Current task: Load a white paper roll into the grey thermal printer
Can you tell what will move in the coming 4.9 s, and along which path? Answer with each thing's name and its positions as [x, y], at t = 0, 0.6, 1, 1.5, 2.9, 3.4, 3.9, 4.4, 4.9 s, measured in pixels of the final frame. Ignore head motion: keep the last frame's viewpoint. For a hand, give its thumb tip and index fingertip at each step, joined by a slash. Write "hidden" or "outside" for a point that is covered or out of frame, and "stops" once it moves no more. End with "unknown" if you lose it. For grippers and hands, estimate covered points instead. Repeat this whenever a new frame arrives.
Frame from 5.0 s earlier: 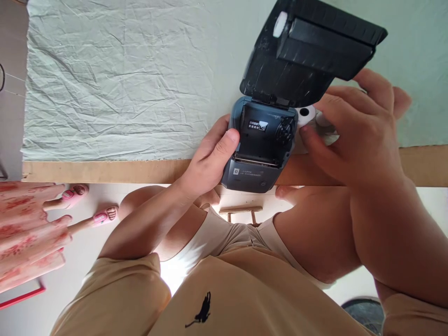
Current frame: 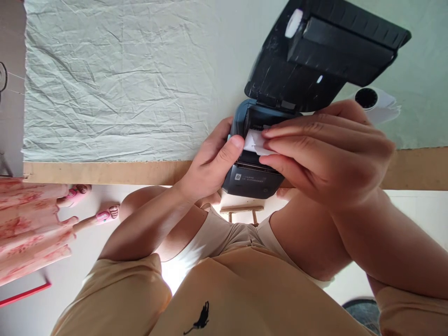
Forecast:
grey thermal printer: [260, 147] [259, 142] stops
left hand: [227, 146]/[253, 135] [227, 137]/[251, 130] [245, 151]/[235, 99] [250, 176]/[231, 96] [216, 157]/[245, 117] [231, 109]/[264, 70] [198, 109]/[235, 147] [191, 120]/[240, 141] [230, 134]/[248, 134]
right hand: [259, 149]/[263, 153] [251, 170]/[247, 167] [258, 162]/[252, 164] [290, 153]/[288, 122] [272, 150]/[263, 125] [273, 154]/[267, 108] [276, 156]/[268, 109] [260, 161]/[279, 128] unknown

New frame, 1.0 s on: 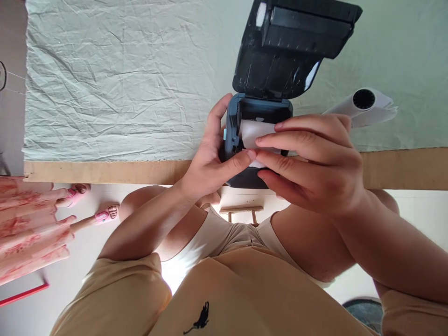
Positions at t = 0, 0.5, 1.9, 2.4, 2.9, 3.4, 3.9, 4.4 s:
thick white paper roll with narrow black core: [258, 135] [261, 144] hidden hidden hidden hidden [260, 141] [263, 148]
left hand: [244, 151]/[235, 99] [250, 175]/[231, 96] [217, 156]/[245, 118] [231, 109]/[263, 71] [198, 109]/[235, 147] [191, 120]/[240, 140] [230, 133]/[248, 134] [234, 144]/[251, 143]
right hand: [258, 161]/[252, 163] [289, 153]/[286, 122] [271, 150]/[262, 125] [272, 153]/[266, 108] [275, 155]/[267, 109] [259, 160]/[278, 128] unknown

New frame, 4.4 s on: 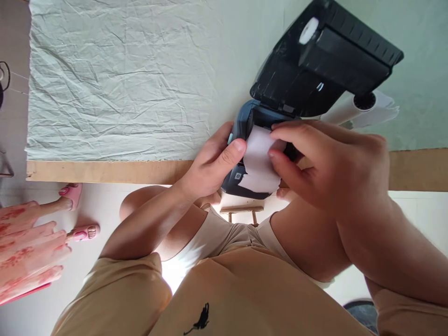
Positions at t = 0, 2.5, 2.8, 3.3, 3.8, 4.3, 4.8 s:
thin white paper roll with wide black core: [354, 108] [349, 108] [342, 113] [316, 138] [319, 137] [316, 135] [312, 137]
thick white paper roll with narrow black core: [264, 148] [407, 109] stops
left hand: [234, 145]/[252, 144] [268, 67]/[273, 50] [225, 141]/[243, 112] [224, 142]/[245, 112] [219, 142]/[243, 110] [216, 139]/[246, 111] [211, 135]/[245, 110]
right hand: [280, 141]/[276, 148] [337, 125]/[352, 101] [331, 127]/[343, 125] [303, 151]/[305, 136] [303, 147]/[302, 129] [310, 149]/[299, 121] [304, 150]/[290, 121]

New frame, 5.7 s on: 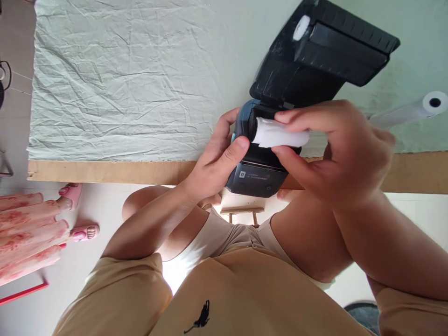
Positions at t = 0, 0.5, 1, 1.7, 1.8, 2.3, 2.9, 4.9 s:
thin white paper roll with wide black core: [279, 134] [266, 146] [267, 148] [265, 145] [267, 145] [267, 151] hidden [270, 140]
left hand: [223, 137]/[250, 113] [233, 137]/[254, 115] [244, 173]/[244, 104] [258, 159]/[258, 103] [252, 157]/[255, 106] [255, 189]/[257, 107] [242, 163]/[243, 105] [243, 142]/[250, 146]
right hand: [272, 137]/[273, 138] [275, 147]/[276, 162] [293, 151]/[280, 153] [272, 156]/[272, 165] [280, 150]/[277, 162] [262, 168]/[264, 128] [272, 157]/[275, 113] [329, 135]/[339, 122]

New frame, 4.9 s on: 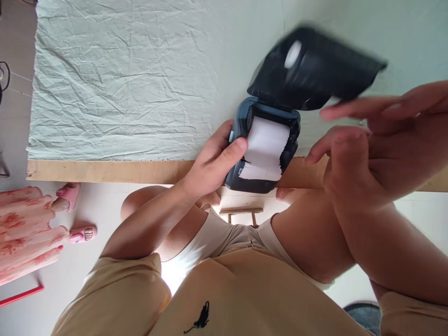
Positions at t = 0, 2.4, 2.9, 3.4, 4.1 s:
thin white paper roll with wide black core: [268, 140] [320, 125] stops
thick white paper roll with narrow black core: hidden [396, 115] [371, 117] [313, 140] [261, 147]
left hand: [240, 141]/[248, 146] [247, 136]/[257, 133] [251, 136]/[255, 132] [240, 142]/[254, 131] [249, 149]/[255, 137]
right hand: [322, 134]/[332, 121] [342, 118]/[395, 88] [335, 133]/[361, 94] [297, 148]/[298, 128] [256, 171]/[260, 176]

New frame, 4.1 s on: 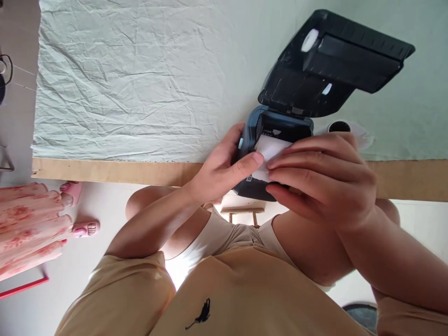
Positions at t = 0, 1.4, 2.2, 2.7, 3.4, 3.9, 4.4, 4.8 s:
left hand: [261, 156]/[264, 141] [260, 168]/[248, 112] [257, 162]/[250, 113] [257, 171]/[248, 112] [250, 157]/[262, 123] [213, 105]/[252, 143] [250, 140]/[264, 139] [251, 156]/[268, 148]
right hand: [265, 177]/[270, 183] [274, 314]/[262, 321] [275, 323]/[277, 320] [316, 207]/[314, 213] [279, 155]/[327, 174] [269, 168]/[311, 167] [317, 147]/[326, 166] [299, 139]/[291, 150]

